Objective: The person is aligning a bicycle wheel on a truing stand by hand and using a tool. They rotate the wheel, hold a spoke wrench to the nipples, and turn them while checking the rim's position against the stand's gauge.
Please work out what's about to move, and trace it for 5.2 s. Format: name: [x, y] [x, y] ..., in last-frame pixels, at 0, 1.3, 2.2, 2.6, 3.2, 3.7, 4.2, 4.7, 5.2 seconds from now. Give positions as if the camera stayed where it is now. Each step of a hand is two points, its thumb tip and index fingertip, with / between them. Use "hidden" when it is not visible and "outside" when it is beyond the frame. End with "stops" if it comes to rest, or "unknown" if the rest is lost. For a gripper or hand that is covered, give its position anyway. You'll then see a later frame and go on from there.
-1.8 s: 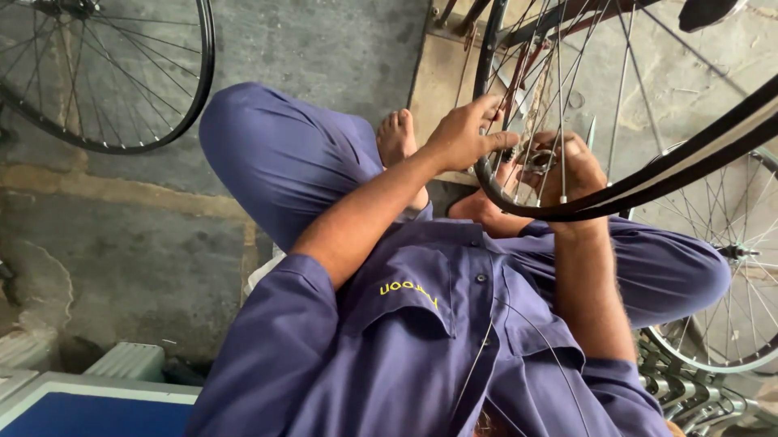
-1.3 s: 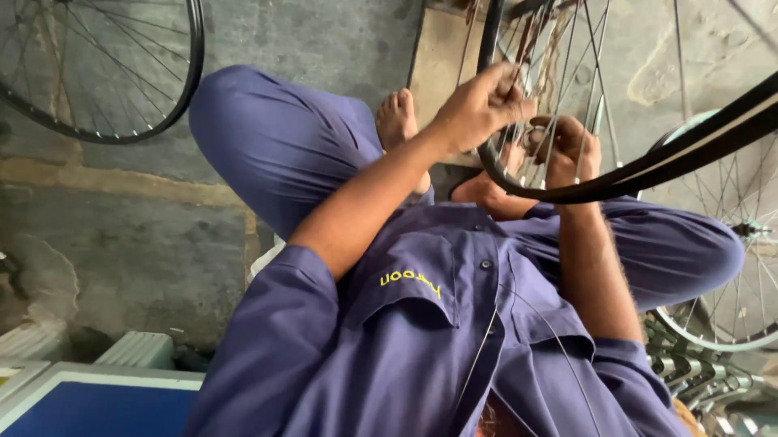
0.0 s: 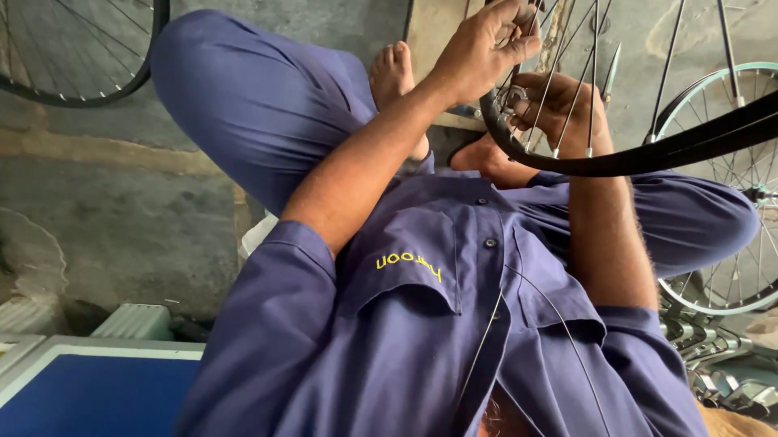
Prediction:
black bicycle wheel with white rim tape: [632, 61] [652, 22] outside outside outside outside outside outside outside
round silver spoke wrench: [517, 100] [529, 123] [512, 108] [521, 93] [520, 134] [520, 118] [523, 123] [563, 96] [557, 64]
left hand: [541, 46]/[532, 34] [525, 130]/[545, 114] [508, 116]/[536, 97] [535, 111]/[526, 73] [531, 127]/[535, 107] [543, 129]/[537, 106] [521, 113]/[514, 92] [533, 54]/[517, 17] [537, 64]/[528, 18]
right hand: [517, 105]/[518, 80] [527, 156]/[535, 148] [531, 165]/[550, 150] [524, 154]/[535, 141] [518, 155]/[533, 149] [518, 156]/[532, 151] [527, 125]/[525, 96] [567, 97]/[571, 76] [574, 43]/[557, 26]

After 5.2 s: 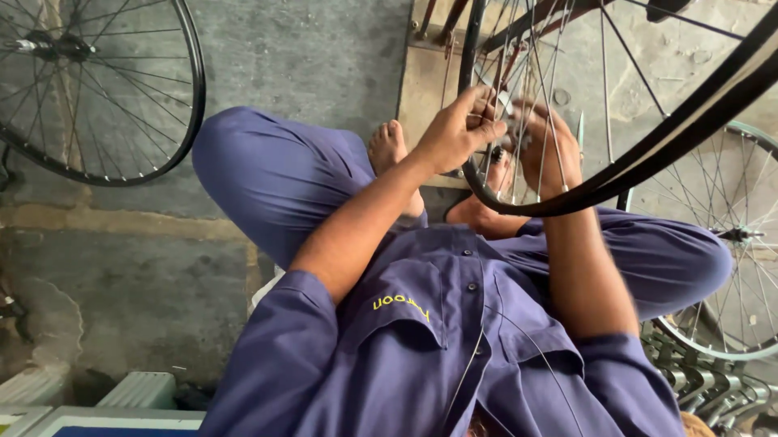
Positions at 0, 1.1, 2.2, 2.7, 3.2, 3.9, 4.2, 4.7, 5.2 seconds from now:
black bicycle wheel with white rim tape: [608, 67] [604, 66] [607, 71] [620, 70] [619, 65] [611, 71] [614, 64] [622, 59] [572, 129]
left hand: [502, 127]/[492, 92] [511, 136]/[505, 105] [505, 121]/[501, 108] [515, 127]/[500, 93] [508, 121]/[490, 93] [509, 127]/[506, 105] [501, 109]/[485, 80] [509, 113]/[498, 89] [545, 137]/[545, 76]
right hand: [530, 111]/[516, 97] [514, 97]/[510, 89] [512, 98]/[511, 93] [527, 99]/[526, 91] [528, 91]/[529, 77] [522, 91]/[518, 83] [547, 83]/[537, 78] [555, 85]/[547, 81] [494, 126]/[496, 118]

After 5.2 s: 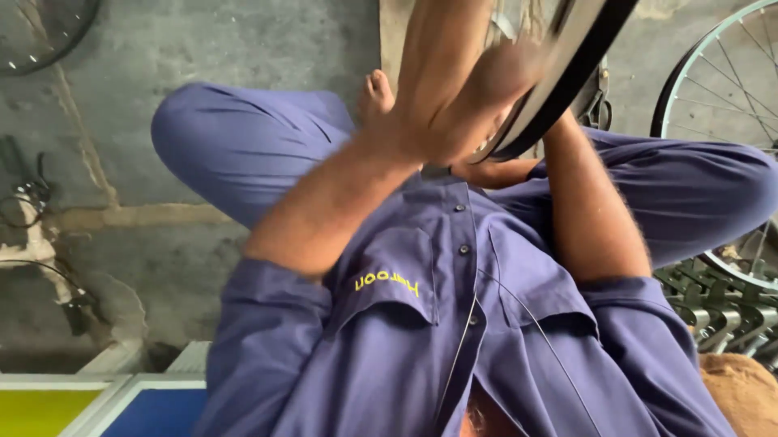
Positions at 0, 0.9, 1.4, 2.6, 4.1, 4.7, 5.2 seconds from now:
black bicycle wheel with white rim tape: [547, 55] [533, 28] outside [402, 58] [434, 61] [437, 49] [515, 43]
left hand: [509, 73]/outside [445, 140]/[451, 114] [427, 105]/[431, 88] [410, 49]/[429, 59] [417, 42]/[408, 16] [456, 133]/[451, 120] [428, 52]/[421, 28]
right hand: [502, 58]/[505, 48] [486, 68]/[490, 68] [510, 70]/[512, 52] [459, 61]/[463, 76] unknown

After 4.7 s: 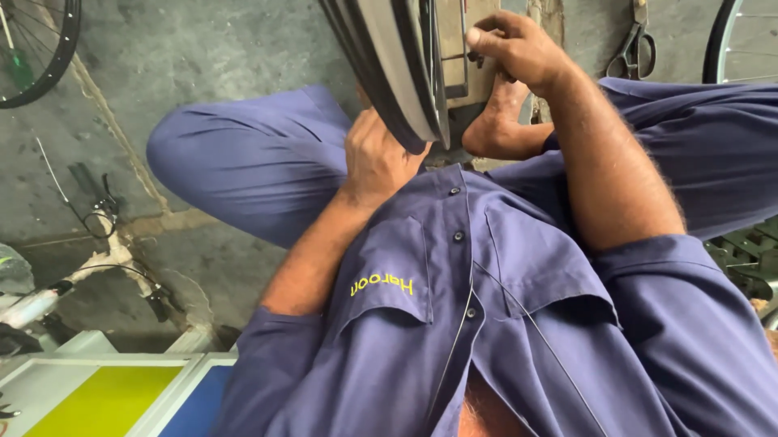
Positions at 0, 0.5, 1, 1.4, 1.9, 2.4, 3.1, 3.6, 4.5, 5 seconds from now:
black bicycle wheel with white rim tape: [395, 55] [482, 28] outside outside outside outside outside outside outside outside
round silver spoke wrench: hidden [509, 42] [474, 46] [468, 54] [486, 39] [506, 22] [504, 50] [479, 76] [474, 85] [471, 90]
left hand: [432, 133]/[421, 123] [394, 55]/[387, 32] [455, 4]/outside [460, 9]/outside [444, 20]/[447, 4] [471, 40]/[466, 33] [468, 25]/[466, 22] [469, 21]/[468, 15] [483, 66]/[470, 72] [472, 95]/[477, 74]
right hand: [475, 30]/[476, 28] [513, 20]/[506, 11] [480, 40]/[475, 22] [463, 56]/[464, 36] [461, 56]/[459, 43] [503, 20]/[493, 1] [501, 50]/[486, 31] [471, 78]/[468, 57] [466, 128]/[477, 106] [474, 128]/[483, 116]

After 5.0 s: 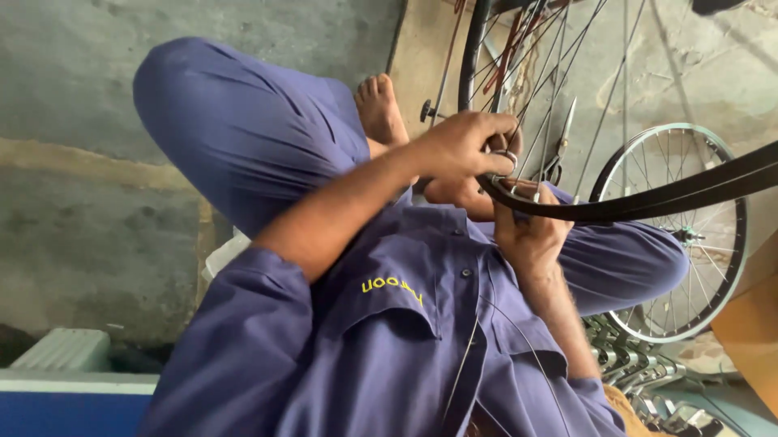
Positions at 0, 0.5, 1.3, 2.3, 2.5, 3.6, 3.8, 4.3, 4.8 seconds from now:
black bicycle wheel with white rim tape: [620, 79] outside outside outside [676, 6] [667, 17] [669, 27] [650, 54] [614, 102]
round silver spoke wrench: [504, 157] [509, 143] [491, 193] [500, 165] [512, 167] [506, 151] [528, 172] [498, 146] [502, 134]
left hand: [506, 162]/[512, 147] [528, 158]/[519, 134] [517, 180]/[506, 168] [516, 176]/[505, 162] [526, 171]/[522, 151] [520, 161]/[507, 141] [527, 182]/[546, 160] [511, 150]/[499, 128] [521, 97]/[511, 90]
right hand: [497, 189]/[510, 183] [499, 184]/[508, 186] [494, 211]/[511, 198] [490, 208]/[521, 183] [508, 197]/[522, 198] [499, 185]/[512, 190] [517, 196]/[541, 187] [517, 152]/[508, 128] [510, 145]/[514, 120]

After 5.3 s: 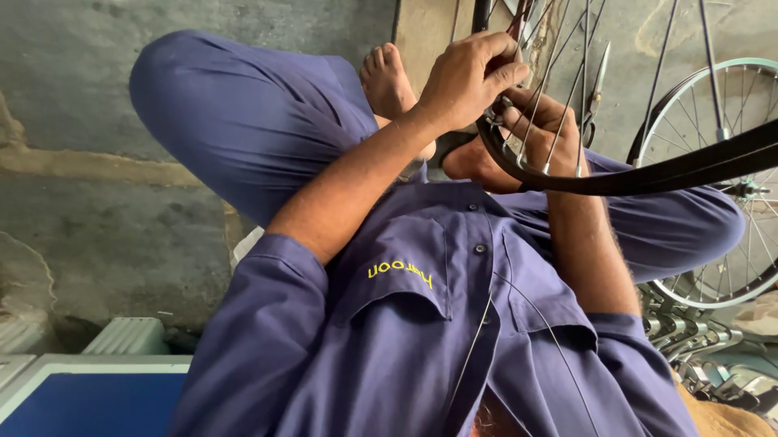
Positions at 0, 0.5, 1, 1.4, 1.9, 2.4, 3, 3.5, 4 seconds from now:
black bicycle wheel with white rim tape: [632, 67] [644, 15] outside outside outside outside outside [622, 65] [635, 43]
round silver spoke wrench: [502, 107] [500, 111] [514, 102] [507, 122] [530, 138] [510, 116] [508, 130] [509, 99] [507, 97]
left hand: [526, 74]/[510, 68] [513, 120]/[503, 96] [536, 113]/[511, 89] [522, 136]/[519, 114] [521, 136]/[541, 128] [531, 134]/[534, 100] [515, 60]/[512, 42] [524, 46]/[519, 45] [516, 91]/[512, 78]
right hand: [506, 111]/[500, 92] [497, 156]/[508, 144] [501, 149]/[515, 141] [517, 164]/[523, 158] [536, 169]/[553, 159] [515, 156]/[531, 153] [525, 142]/[521, 113] [511, 109]/[512, 84] [509, 121]/[515, 98]

